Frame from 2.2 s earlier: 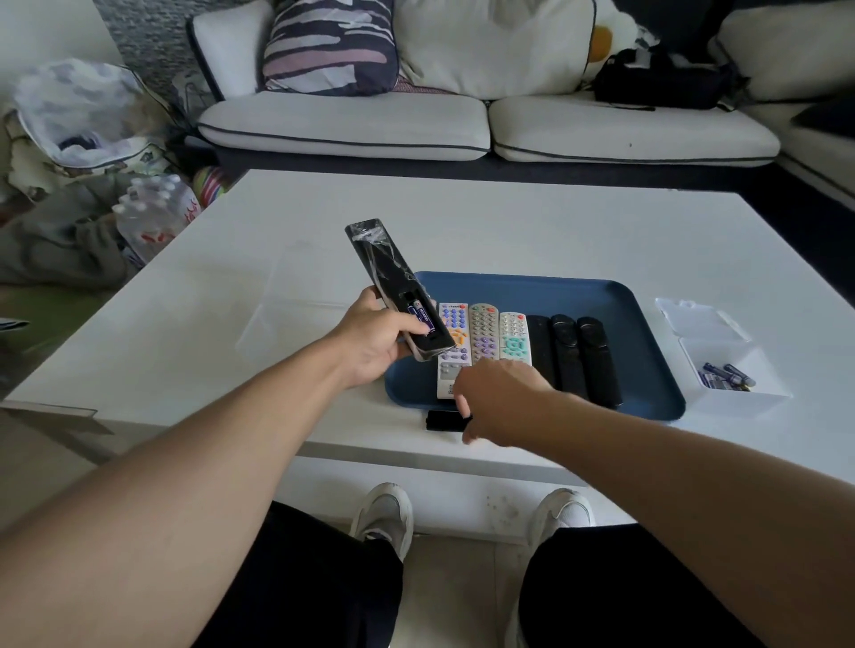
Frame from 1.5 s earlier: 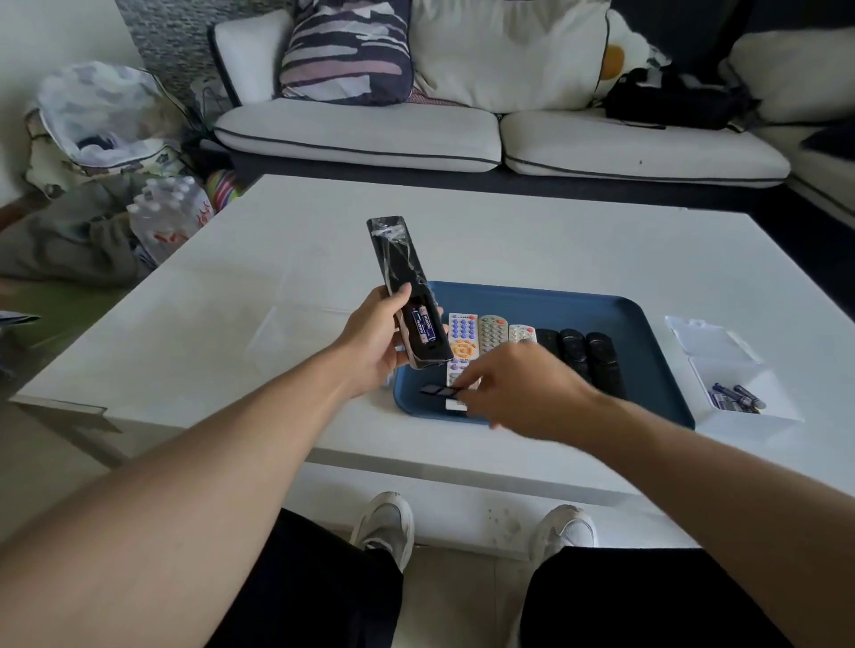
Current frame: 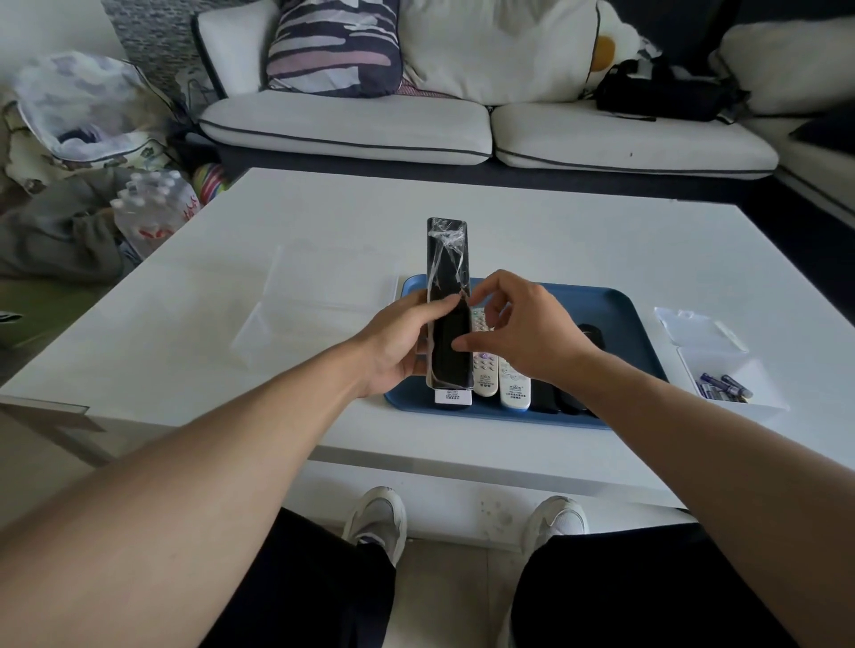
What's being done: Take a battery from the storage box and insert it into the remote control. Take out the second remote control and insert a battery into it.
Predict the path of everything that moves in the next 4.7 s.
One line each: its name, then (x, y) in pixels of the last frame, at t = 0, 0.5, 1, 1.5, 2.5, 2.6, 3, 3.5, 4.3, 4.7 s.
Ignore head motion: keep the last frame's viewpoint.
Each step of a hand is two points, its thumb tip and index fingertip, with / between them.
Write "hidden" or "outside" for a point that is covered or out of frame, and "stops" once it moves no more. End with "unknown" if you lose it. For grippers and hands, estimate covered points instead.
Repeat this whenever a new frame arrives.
black remote in plastic wrap: (449, 302) (432, 280) (414, 306) (422, 332) (411, 341) (410, 342) (425, 379) stops
glossy black battery cover: (452, 334) (426, 322) hidden hidden hidden hidden hidden hidden hidden hidden
white-faced remote with black back: (453, 394) (453, 394) (453, 394) (453, 394) (453, 394) (453, 394) (453, 394) (453, 394) (449, 345) (452, 327)
left hand: (458, 301)/(464, 306) (440, 278)/(446, 296) (430, 292)/(437, 304) (406, 306)/(435, 327) (375, 334)/(372, 333) (369, 340)/(371, 341) (398, 365)/(370, 356) (445, 380)/(420, 316) (434, 412)/(427, 343) (482, 388)/(442, 327)
right hand: (455, 342)/(472, 309) (458, 315)/(475, 315) (435, 380)/(421, 326) (434, 346)/(423, 337) (421, 392)/(411, 377) (420, 394)/(408, 375) (439, 399)/(439, 337) (463, 319)/(466, 324) (446, 301)/(462, 291) (462, 272)/(469, 271)

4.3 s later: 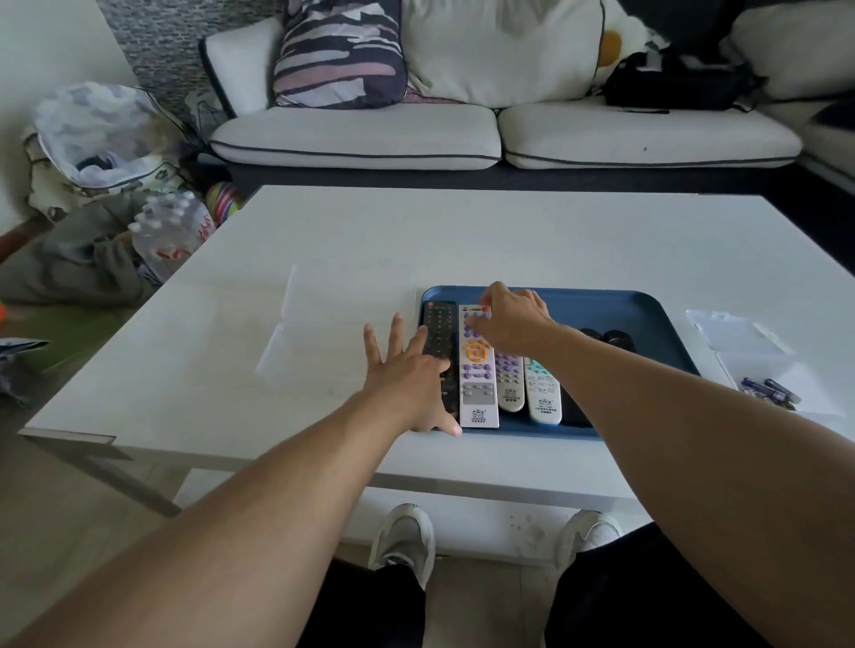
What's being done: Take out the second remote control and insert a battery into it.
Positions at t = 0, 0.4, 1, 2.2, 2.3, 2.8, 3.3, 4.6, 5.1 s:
white-faced remote with black back: (477, 363) (490, 350) (521, 273) (518, 283) (508, 288) (482, 318) (515, 321) (544, 345) (555, 347)
matte black battery cover: hidden hidden (503, 326) (523, 313) (525, 309) (531, 451) (531, 462) stops
blue battery: hidden hidden hidden hidden hidden (475, 329) (486, 335) (507, 357) (517, 357)
blue battery: hidden hidden hidden hidden hidden (465, 331) (476, 336) (497, 358) (507, 359)
left hand: (461, 430)/(450, 358) (512, 405)/(465, 341) (499, 284)/(482, 290) (503, 302)/(481, 298) (497, 300)/(475, 297) (468, 301)/(462, 302) (467, 283)/(485, 306) (493, 299)/(518, 324) (505, 300)/(526, 324)
right hand: (467, 314)/(483, 302) (484, 284)/(491, 282) (508, 297)/(515, 334) (509, 330)/(525, 300) (519, 324)/(528, 299) (529, 469)/(528, 431) (523, 461)/(542, 435) (503, 382)/(494, 328) (507, 358)/(508, 322)

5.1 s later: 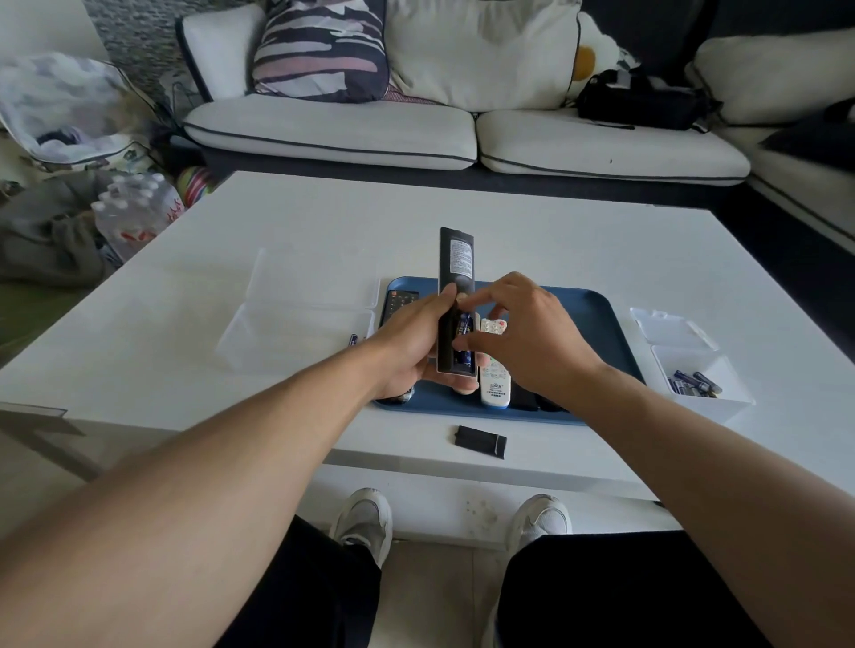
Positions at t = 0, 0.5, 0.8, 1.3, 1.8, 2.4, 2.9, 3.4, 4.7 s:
white-faced remote with black back: (458, 299) (455, 303) (459, 310) (461, 305) (440, 367) (392, 272) (273, 263) (252, 278) (213, 278)
blue battery: (466, 339) hidden hidden hidden hidden (495, 318) (406, 332) (322, 346) hidden
blue battery: (458, 342) (449, 338) (442, 352) (452, 355) (456, 357) (498, 323) hidden hidden (325, 347)
left hand: (458, 286)/(478, 311) (442, 275)/(467, 324) (446, 294)/(466, 338) (448, 299)/(465, 337) (454, 340)/(466, 363) (370, 262)/(406, 284) (246, 264)/(285, 269) (223, 278)/(264, 284) (187, 285)/(229, 285)
right hand: (457, 339)/(460, 307) (498, 308)/(475, 299) (450, 351)/(444, 349) (448, 364)/(450, 353) (453, 370)/(448, 359) (485, 300)/(480, 297) (420, 337)/(400, 319) (337, 332)/(326, 341) (345, 341)/(335, 349)

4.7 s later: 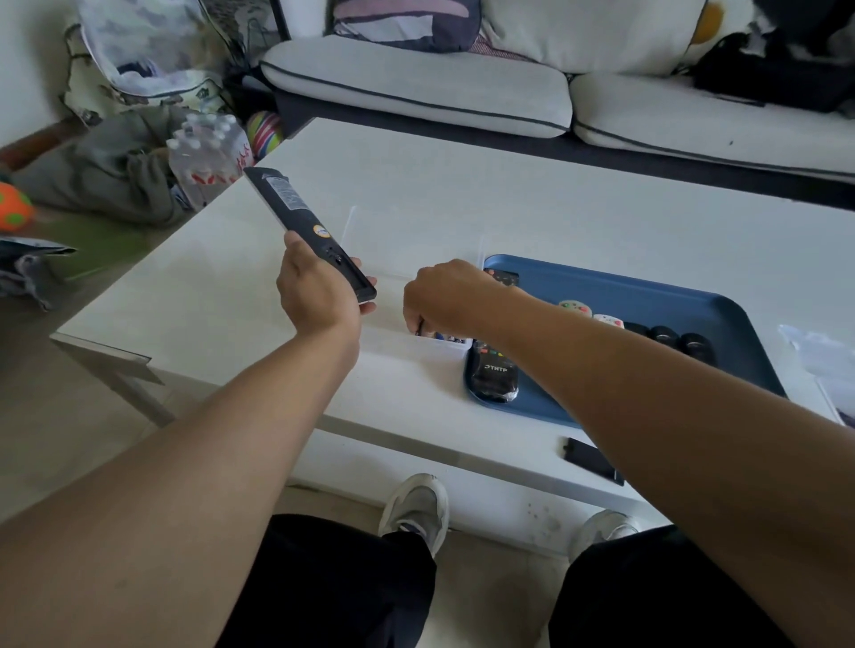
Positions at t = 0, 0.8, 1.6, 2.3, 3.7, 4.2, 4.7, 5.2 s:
white-faced remote with black back: (314, 235) (328, 243) (549, 303) (545, 352) (554, 354) stops
blue battery: (419, 326) (440, 323) hidden hidden hidden hidden hidden hidden
left hand: (288, 241)/(331, 245) (301, 244)/(341, 253) (525, 272)/(532, 309) (461, 316)/(465, 346) (816, 358)/(786, 394) (795, 352)/(769, 385) (789, 346)/(763, 380) (723, 313)/(708, 347)
right hand: (443, 322)/(428, 329) (453, 304)/(426, 307) (578, 345)/(593, 332) (548, 403)/(561, 389) (825, 432)/(853, 439) (839, 429)/(834, 432) (836, 428)/(854, 432) outside/(852, 348)

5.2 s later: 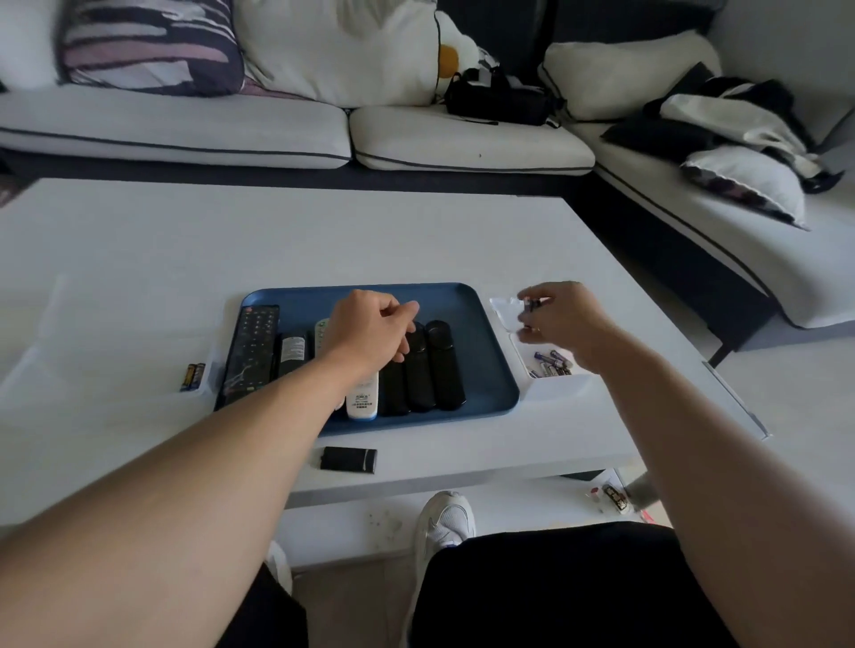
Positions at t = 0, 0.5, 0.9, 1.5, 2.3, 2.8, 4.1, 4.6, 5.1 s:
white-faced remote with black back: (291, 361) (291, 361) (286, 385) (274, 298) (280, 306) (304, 312) (295, 306) (260, 288) (269, 283)
dark battery with white lettering: (532, 305) hidden hidden hidden (302, 311) (311, 323) (310, 357) (292, 328) (303, 329)
dark battery with white lettering: hidden hidden hidden hidden (317, 318) hidden hidden (324, 302) (318, 316)
left hand: (412, 302)/(409, 333) (253, 306)/(269, 332) (228, 329)/(235, 364) (252, 283)/(292, 331) (279, 302)/(302, 319) (295, 301)/(327, 330) (307, 334)/(322, 332) (283, 303)/(286, 295) (298, 303)/(298, 294)
right hand: (530, 320)/(512, 305) (314, 422)/(319, 404) (285, 448)/(288, 417) (277, 365)/(288, 352) (313, 299)/(298, 306) (317, 307)/(322, 303) (377, 334)/(347, 317) (321, 318)/(332, 312) (335, 330)/(330, 316)

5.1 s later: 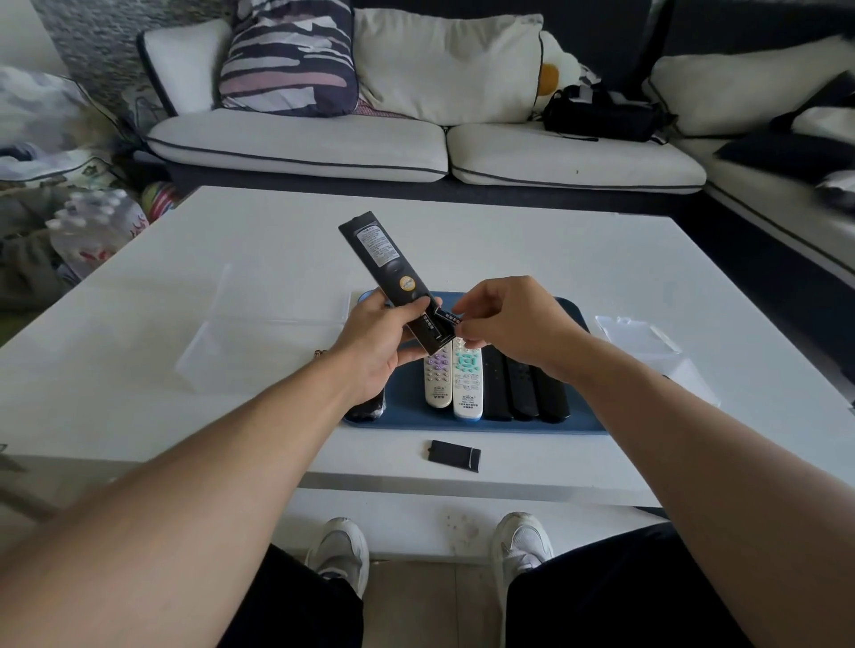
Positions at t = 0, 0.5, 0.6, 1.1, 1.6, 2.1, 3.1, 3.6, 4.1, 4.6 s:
white-faced remote with black back: (399, 283) (399, 281) (401, 280) (405, 289) (418, 291) (395, 307) (397, 285) (422, 285) (425, 275) (465, 290)
matte black battery cover: (454, 456) (454, 456) (454, 456) (454, 456) (454, 456) (454, 456) (450, 338) (451, 336) (456, 324) hidden
dark battery with white lettering: (430, 327) (420, 313) (422, 314) (429, 336) (433, 346) (411, 352) (419, 314) hidden hidden hidden
dark battery with white lettering: (448, 317) (436, 314) (435, 315) (439, 331) (443, 342) (420, 349) (428, 310) hidden hidden hidden
left hand: (429, 303)/(429, 295) (442, 326)/(434, 297) (441, 326)/(435, 300) (433, 312)/(434, 303) (448, 336)/(449, 312) (427, 341)/(419, 320) (425, 324)/(432, 304) (449, 321)/(448, 305) (447, 296)/(456, 291) (396, 313)/(401, 316)
right hand: (462, 331)/(458, 317) (440, 339)/(453, 327) (438, 340)/(453, 327) (443, 355)/(459, 335) (446, 375)/(453, 348) (454, 428)/(463, 420) (446, 353)/(470, 332) (448, 355)/(469, 344) (455, 328)/(451, 341) (482, 293)/(494, 290)

